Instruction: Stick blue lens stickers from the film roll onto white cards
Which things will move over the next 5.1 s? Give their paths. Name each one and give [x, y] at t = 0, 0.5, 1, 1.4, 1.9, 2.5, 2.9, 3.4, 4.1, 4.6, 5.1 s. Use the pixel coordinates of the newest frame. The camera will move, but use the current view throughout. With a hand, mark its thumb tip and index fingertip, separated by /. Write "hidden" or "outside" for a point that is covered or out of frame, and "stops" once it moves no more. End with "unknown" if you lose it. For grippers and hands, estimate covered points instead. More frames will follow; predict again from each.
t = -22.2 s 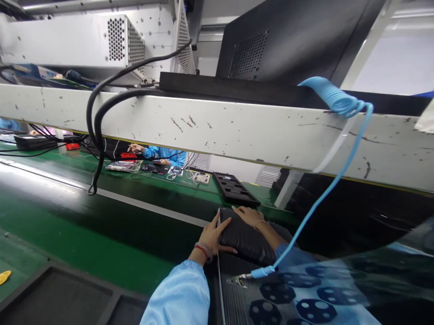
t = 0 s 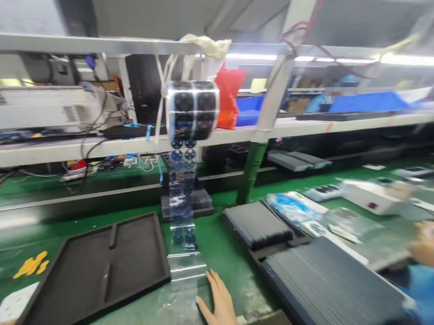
white card with round camera recess: [17, 305] [70, 285] [112, 268] [139, 258] [139, 252] [139, 252] [138, 252] [137, 245] [182, 226] [177, 224] [173, 223]
round blue lens sticker: [191, 247] [191, 247] [191, 247] [191, 247] [196, 245] [195, 248] [202, 255] [177, 224] [180, 213] stops
clear film strip of blue stickers on a roll: [182, 203] [182, 203] [182, 203] [182, 203] [185, 201] [184, 200] [181, 178] stops
right hand: [204, 296]/[207, 273] [210, 308]/[205, 277] [208, 289]/[210, 269] [199, 262]/[206, 256] [194, 247]/[198, 231] [201, 243]/[198, 244] [204, 251]/[204, 245] [179, 219]/[181, 219] [183, 208]/[188, 215] [182, 212]/[186, 218] [181, 213]/[186, 219]

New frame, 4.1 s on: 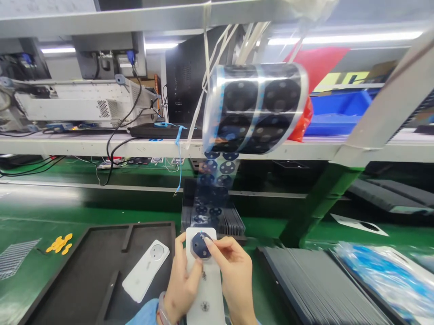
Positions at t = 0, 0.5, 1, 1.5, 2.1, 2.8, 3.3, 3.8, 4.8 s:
white card with round camera recess: [205, 280] [198, 282] [193, 281] [193, 279] [191, 278] [231, 280] [241, 308] stops
white card with round camera recess: [146, 270] [146, 270] [146, 270] [146, 270] [146, 270] [146, 270] [149, 261] [146, 257] [154, 274]
round blue lens sticker: [201, 245] [200, 250] [199, 251] [198, 251] [197, 250] [231, 248] [238, 265] [245, 282] hidden
clear film strip of blue stickers on a roll: [212, 199] [212, 199] [212, 199] [212, 199] [212, 199] [212, 199] [212, 199] [199, 216] [199, 204]
left hand: [197, 254]/[191, 234] [190, 258]/[188, 237] [189, 259]/[188, 237] [188, 258]/[186, 237] [188, 253]/[187, 240] [175, 256]/[170, 235] [159, 264]/[147, 242] [158, 235]/[157, 234] [181, 245]/[191, 233]
right hand: [207, 242]/[212, 250] [205, 248]/[210, 257] [204, 251]/[211, 260] [203, 252]/[210, 260] [200, 252]/[205, 254] [238, 240]/[237, 248] [228, 262]/[239, 254] [206, 249]/[215, 255] [203, 246]/[199, 243]

